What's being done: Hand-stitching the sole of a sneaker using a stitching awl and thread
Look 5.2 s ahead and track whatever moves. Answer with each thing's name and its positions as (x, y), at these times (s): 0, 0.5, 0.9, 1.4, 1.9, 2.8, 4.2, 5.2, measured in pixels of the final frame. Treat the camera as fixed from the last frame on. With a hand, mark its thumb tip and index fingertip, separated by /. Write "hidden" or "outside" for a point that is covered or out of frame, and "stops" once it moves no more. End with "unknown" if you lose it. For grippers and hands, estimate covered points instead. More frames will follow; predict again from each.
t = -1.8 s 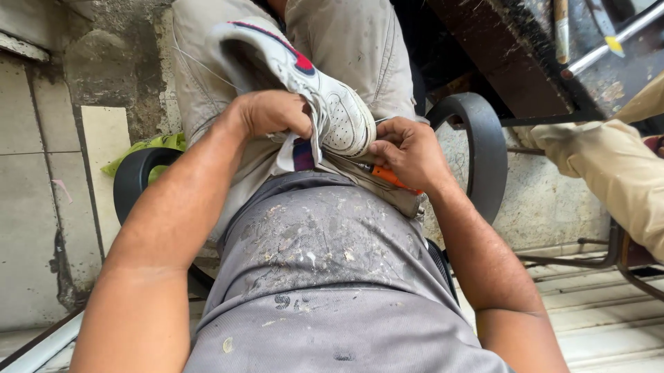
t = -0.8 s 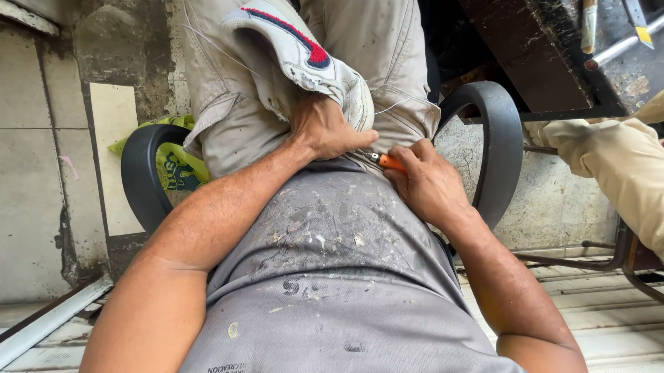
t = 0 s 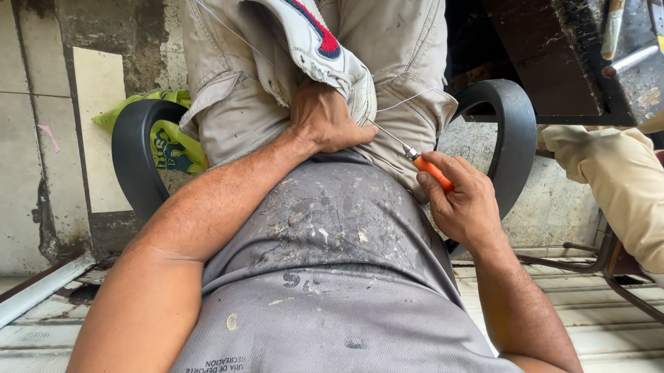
orange-handled stitching awl: (421, 163) (422, 159) (423, 154) (417, 149) (416, 151) (416, 158) (415, 145) (414, 137)
left hand: (377, 122)/(345, 94) (372, 124)/(344, 107) (373, 128)/(342, 103) (374, 127)/(338, 113) (374, 126)/(342, 103) (371, 126)/(340, 107) (372, 124)/(345, 90) (379, 122)/(345, 84)
right hand: (420, 173)/(421, 153) (424, 172)/(422, 156) (425, 167)/(420, 153) (420, 159)/(419, 154) (419, 164)/(415, 150) (416, 172)/(414, 156) (419, 159)/(413, 145) (426, 151)/(414, 139)

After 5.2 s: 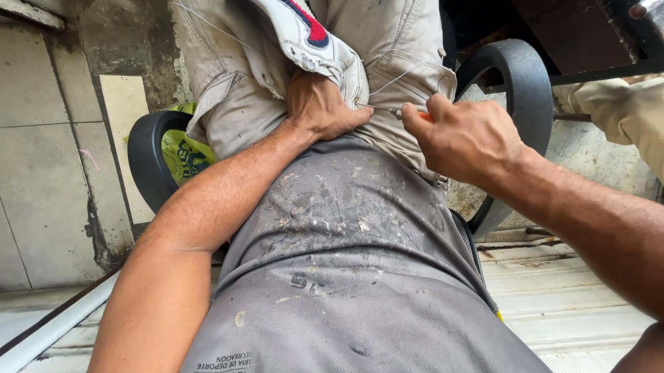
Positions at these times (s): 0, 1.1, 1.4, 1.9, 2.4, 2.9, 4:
orange-handled stitching awl: (413, 116) (421, 136) (418, 138) (412, 134) (418, 142) (414, 144) (407, 146)
left hand: (375, 105)/(337, 72) (377, 106)/(341, 93) (377, 99)/(342, 95) (374, 110)/(340, 96) (352, 118)/(345, 113) (349, 126)/(339, 114) (346, 128)/(337, 110)
right hand: (426, 129)/(412, 118) (419, 149)/(416, 130) (417, 151)/(413, 131) (414, 146)/(407, 131) (418, 154)/(414, 143) (412, 156)/(410, 144) (408, 158)/(401, 146)

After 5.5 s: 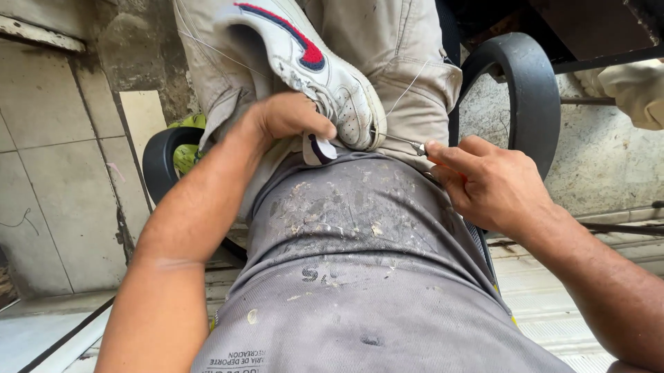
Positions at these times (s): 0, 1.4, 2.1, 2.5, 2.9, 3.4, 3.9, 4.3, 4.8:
white sneaker with red and navy swoosh: (306, 70) (313, 77) (312, 85) (310, 83) (309, 82) (309, 77) (303, 80) stops
orange-handled stitching awl: (432, 154) (431, 161) (428, 159) (427, 152) (424, 152) (429, 156) (420, 149) (419, 150) (409, 139)
left hand: (331, 137)/(358, 124) (370, 146)/(367, 141) (364, 151)/(364, 149) (362, 150)/(360, 148) (362, 150)/(360, 148) (369, 142)/(364, 146) (357, 148)/(353, 148) (356, 146)/(354, 146) (374, 142)/(368, 148)
right hand: (438, 173)/(429, 150) (441, 176)/(418, 157) (428, 176)/(420, 165) (430, 172)/(413, 161) (424, 171)/(411, 159) (428, 176)/(413, 162) (426, 170)/(409, 156) (422, 171)/(408, 157) (409, 158)/(396, 145)

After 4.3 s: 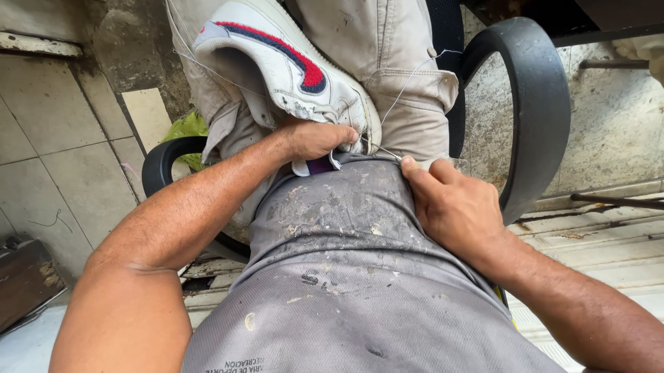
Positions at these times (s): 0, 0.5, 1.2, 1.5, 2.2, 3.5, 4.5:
white sneaker with red and navy swoosh: (296, 80) (294, 84) (297, 92) (280, 88) (282, 45) (264, 33) (295, 46)
orange-handled stitching awl: (412, 168) (399, 160) (416, 179) (408, 151) (491, 3) (442, 16) (478, 36)
white stitching thread: (213, 73) (213, 73) (213, 73) (213, 73) (213, 73) (241, 23) (184, 106)
left hand: (354, 147)/(353, 146) (371, 147)/(366, 150) (360, 153)/(358, 135) (360, 139)/(355, 119) (332, 33)/(364, 34) (175, 36)/(161, 1) (317, 22)/(354, 33)
right hand: (418, 185)/(403, 170) (403, 175)/(390, 159) (422, 189)/(417, 170) (399, 144)/(399, 134) (390, 37)/(436, 20) (344, 43)/(333, 24) (400, 50)/(402, 45)

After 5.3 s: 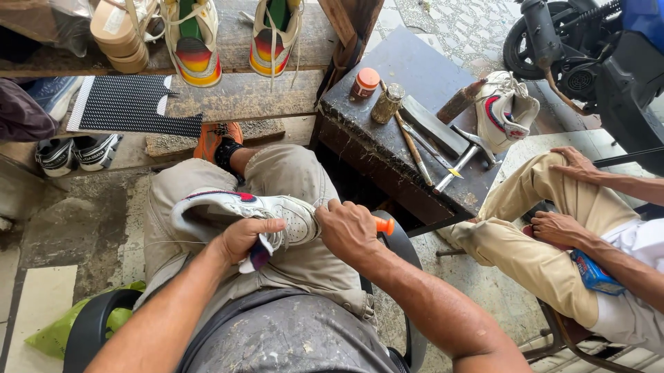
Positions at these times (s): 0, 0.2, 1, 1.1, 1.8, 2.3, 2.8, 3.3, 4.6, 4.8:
orange-handled stitching awl: (365, 222) (364, 215) (316, 277) (324, 282) stops
white stitching thread: (184, 242) (184, 242) (184, 242) (184, 242) (184, 242) (177, 240) (185, 238) (184, 249) (139, 236) (137, 244)
left hand: (295, 217)/(304, 217) (285, 200)/(264, 227) (289, 208)/(270, 211) (288, 208)/(271, 213) (288, 206)/(267, 218) (289, 210)/(274, 218) (288, 219)/(281, 222) (287, 211)/(256, 229) (16, 227)/(3, 246) (13, 231)/(13, 247)
right hand: (328, 223)/(328, 221) (321, 223)/(325, 225) (298, 263)/(307, 249) (317, 254)/(326, 244) (324, 267)/(333, 262) (346, 244)/(341, 232) (387, 271)/(393, 257) (325, 228)/(327, 219) (293, 240)/(326, 226) (293, 240)/(323, 228)

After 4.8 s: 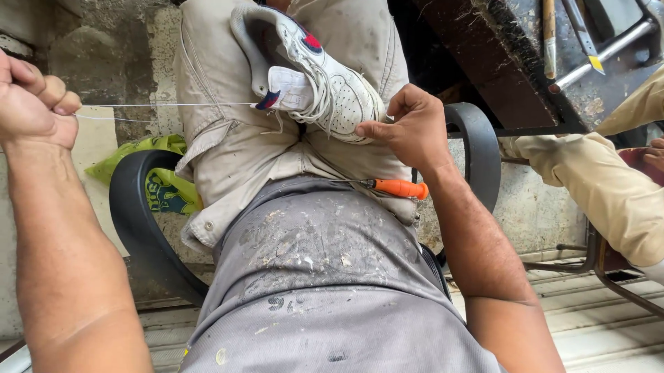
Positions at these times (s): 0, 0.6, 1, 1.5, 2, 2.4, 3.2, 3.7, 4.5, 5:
orange-handled stitching awl: (384, 185) (384, 185) (384, 185) (384, 185) (384, 185) (384, 185) (407, 200) (402, 183) stops
white stitching thread: (166, 105) (164, 112) (160, 80) (186, 85) (221, 93) stops
left hand: (17, 63)/(24, 84) outside/(24, 95) (4, 63)/(5, 63) (323, 112)/(355, 106) (351, 144)/(349, 117) (380, 139)/(337, 93) (358, 151)/(325, 114) (357, 149)/(324, 115) (363, 150)/(322, 112) (363, 149)/(323, 111)
right hand: (354, 130)/(397, 121) (357, 132)/(391, 117) (363, 146)/(402, 90) (376, 143)/(388, 126) (372, 131)/(383, 116) (381, 132)/(374, 123) (413, 209)/(407, 185) (402, 194)/(400, 177) stops

